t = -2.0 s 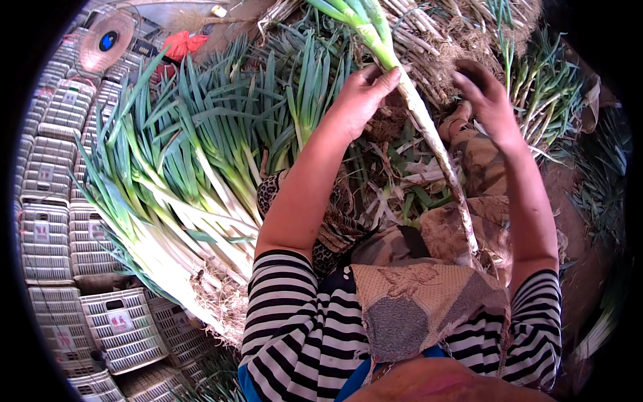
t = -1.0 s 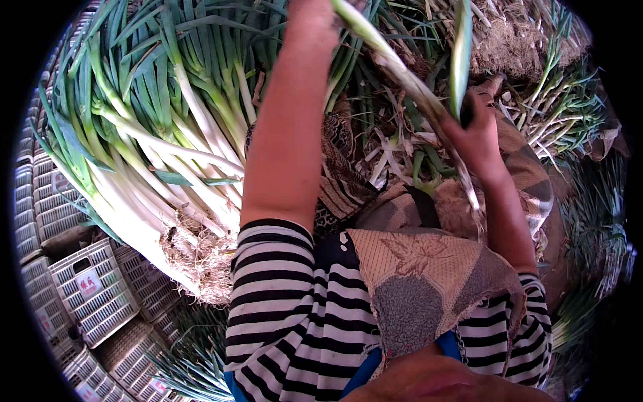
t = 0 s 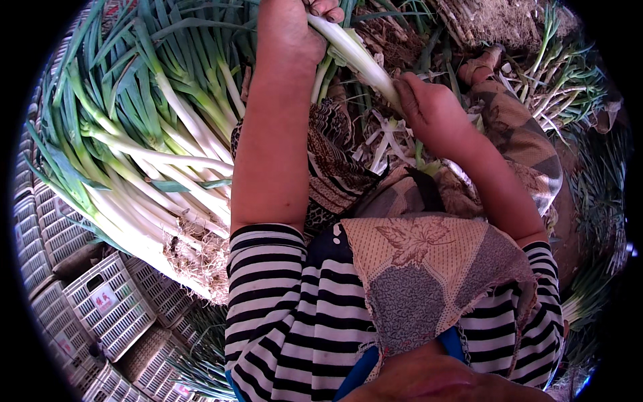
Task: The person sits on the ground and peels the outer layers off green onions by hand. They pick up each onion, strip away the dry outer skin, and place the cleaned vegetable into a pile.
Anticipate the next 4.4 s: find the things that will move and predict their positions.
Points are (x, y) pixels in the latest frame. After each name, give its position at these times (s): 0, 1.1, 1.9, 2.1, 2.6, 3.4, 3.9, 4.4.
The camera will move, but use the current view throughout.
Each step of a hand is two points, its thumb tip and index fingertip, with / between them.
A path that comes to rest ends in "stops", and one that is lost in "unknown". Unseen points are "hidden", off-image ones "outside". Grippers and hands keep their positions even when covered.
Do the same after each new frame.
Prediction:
long slender green onion: (367, 66) (392, 75) (388, 77) (393, 69) (415, 70) (312, 45) (371, 49) (387, 59)
left hand: outside outside outside outside outside/(393, 9) outside/(236, 3) outside outside
right hand: (396, 91)/(402, 92) (397, 54)/(380, 58) (382, 57)/(369, 72) (368, 101)/(363, 100) (431, 71)/(416, 77) (541, 265)/(530, 250) (440, 133)/(446, 102) (419, 123)/(422, 86)

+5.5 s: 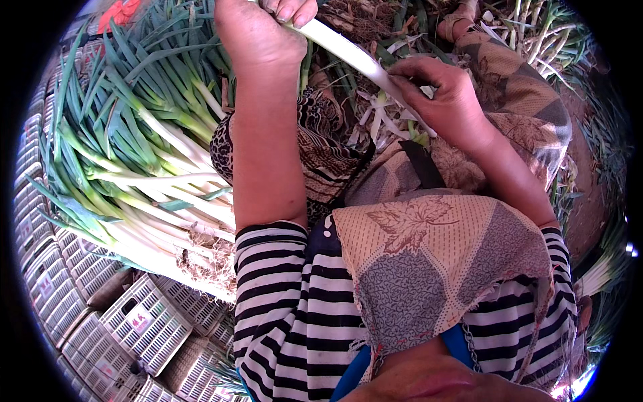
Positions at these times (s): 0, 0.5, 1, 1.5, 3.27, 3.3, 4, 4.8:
long slender green onion: (337, 45) (303, 44) (256, 58) (252, 118) hidden hidden hidden hidden
bunch of peeled green onions: hidden hidden hidden (283, 121) (178, 163) (159, 191) (146, 237) (124, 254)
left hand: outside outside/(192, 10) (131, 8)/(136, 20) (233, 43)/(231, 52) (169, 176)/(158, 119) (140, 197)/(128, 136) (114, 234)/(108, 240) (87, 170)/(76, 166)
right hand: (397, 80)/(394, 70) (476, 121)/(471, 119) (470, 133)/(465, 113) (461, 136)/(460, 123) (442, 127)/(431, 114) (440, 127)/(429, 114) (432, 148)/(432, 141) (404, 127)/(393, 114)

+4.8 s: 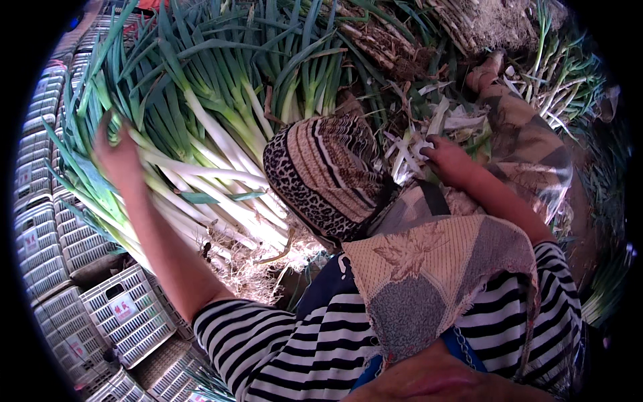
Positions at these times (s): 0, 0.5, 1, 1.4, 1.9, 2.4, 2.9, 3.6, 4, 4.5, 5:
thick green onion: hidden hidden hidden (379, 36) (411, 42) (423, 58) (459, 41) (473, 103) (433, 65) (414, 46) (410, 56)
leafy green onion: hidden hidden hidden hidden (388, 48) (390, 58) (396, 62) (401, 74) stops
thin unpeeled green onion: hidden hidden hidden hidden (374, 45) (373, 58) (383, 64) (396, 80) stops
left hand: (122, 119)/(111, 110) (401, 138)/(406, 118) (388, 102)/(397, 82) (408, 114)/(414, 93) (437, 116)/(428, 101) (423, 91)/(428, 98) (434, 100)/(433, 102) (388, 37)/(404, 38) outside outside outside
right hand: (431, 164)/(423, 152) (425, 99)/(421, 83) (373, 44)/(378, 31) (362, 51)/(373, 44) (436, 65)/(431, 69) (445, 100)/(435, 110) (469, 106)/(475, 90) (523, 219)/(525, 179) (469, 168)/(473, 139) (389, 35)/(394, 4) (382, 32)/(390, 21)

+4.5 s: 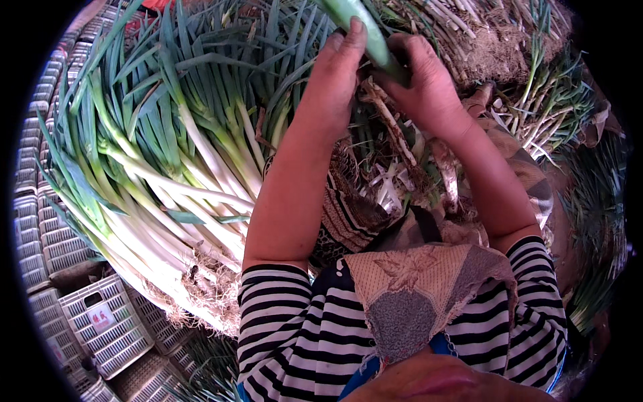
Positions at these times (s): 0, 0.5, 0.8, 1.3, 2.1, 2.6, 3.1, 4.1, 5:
thick green onion: (407, 85) (401, 94) (384, 90) (379, 111) (382, 133) (419, 120) (347, 95) (387, 93) (398, 120)
left hand: (353, 25)/(369, 25) (365, 21)/(361, 26) (333, 19)/(334, 30) (268, 14)/(300, 18) (324, 62)/(350, 27) (422, 73)/(413, 70) (269, 16)/(274, 25) outside (366, 27)/(362, 35)
right hand: (382, 73)/(390, 41) (377, 70)/(384, 57) (427, 143)/(432, 137) (473, 170)/(481, 147) (407, 153)/(399, 152) (439, 114)/(422, 114) (437, 163)/(428, 156) (418, 164)/(423, 135) (422, 177)/(417, 160)

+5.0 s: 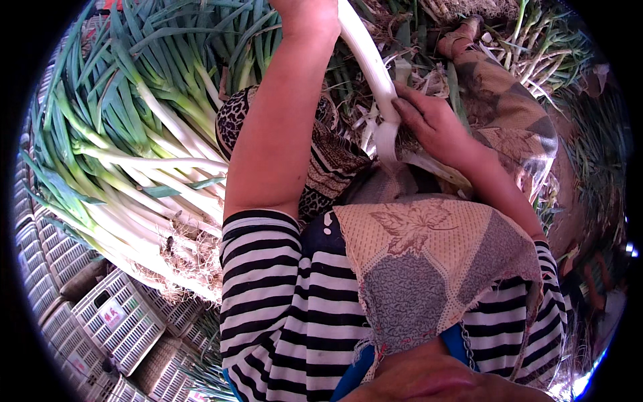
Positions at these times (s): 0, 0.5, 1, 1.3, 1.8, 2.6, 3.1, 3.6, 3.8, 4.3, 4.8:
thick green onion: (360, 42) (360, 33) (308, 17) (258, 16) (182, 65) (108, 228) hidden hidden hidden hidden hidden
leafy green onion: (347, 43) (347, 43) (347, 43) (347, 43) (347, 43) (347, 43) (347, 43) (351, 34) (361, 12) (442, 10) (418, 31)
left hand: outside outside outside outside (128, 26)/(122, 24) (85, 214)/(90, 229) (343, 10)/outside (349, 74)/(349, 62) (378, 90)/(377, 76) outside outside
right hand: (398, 104)/(392, 88) (407, 71)/(404, 70) (410, 131)/(405, 140) (481, 149)/(472, 147) (422, 152)/(413, 138) (396, 148)/(388, 129) (384, 84)/(383, 77) (377, 84)/(383, 76) (395, 62)/(398, 65) (488, 138)/(472, 156) outside

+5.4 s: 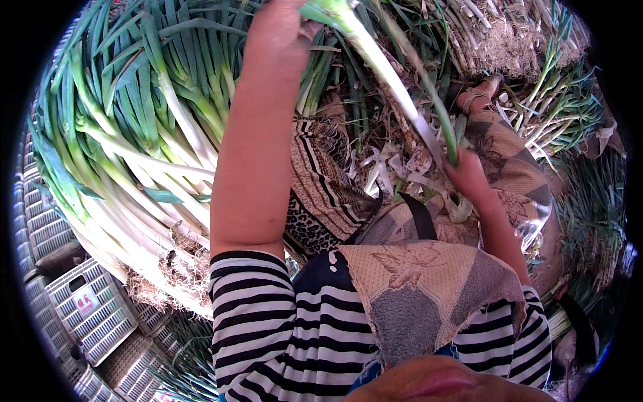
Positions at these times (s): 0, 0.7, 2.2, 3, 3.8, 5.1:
leafy green onion: (380, 65) (394, 83) (398, 101) (272, 79) (322, 112) (75, 219)
left hand: outside outside outside/(400, 10) (209, 0)/(216, 11) outside (90, 82)/(71, 85)
right hand: (444, 163)/(448, 149) (410, 127)/(406, 106) (411, 65)/(390, 60) (499, 213)/(480, 212) (372, 199)/(356, 193) (385, 210)/(385, 206)

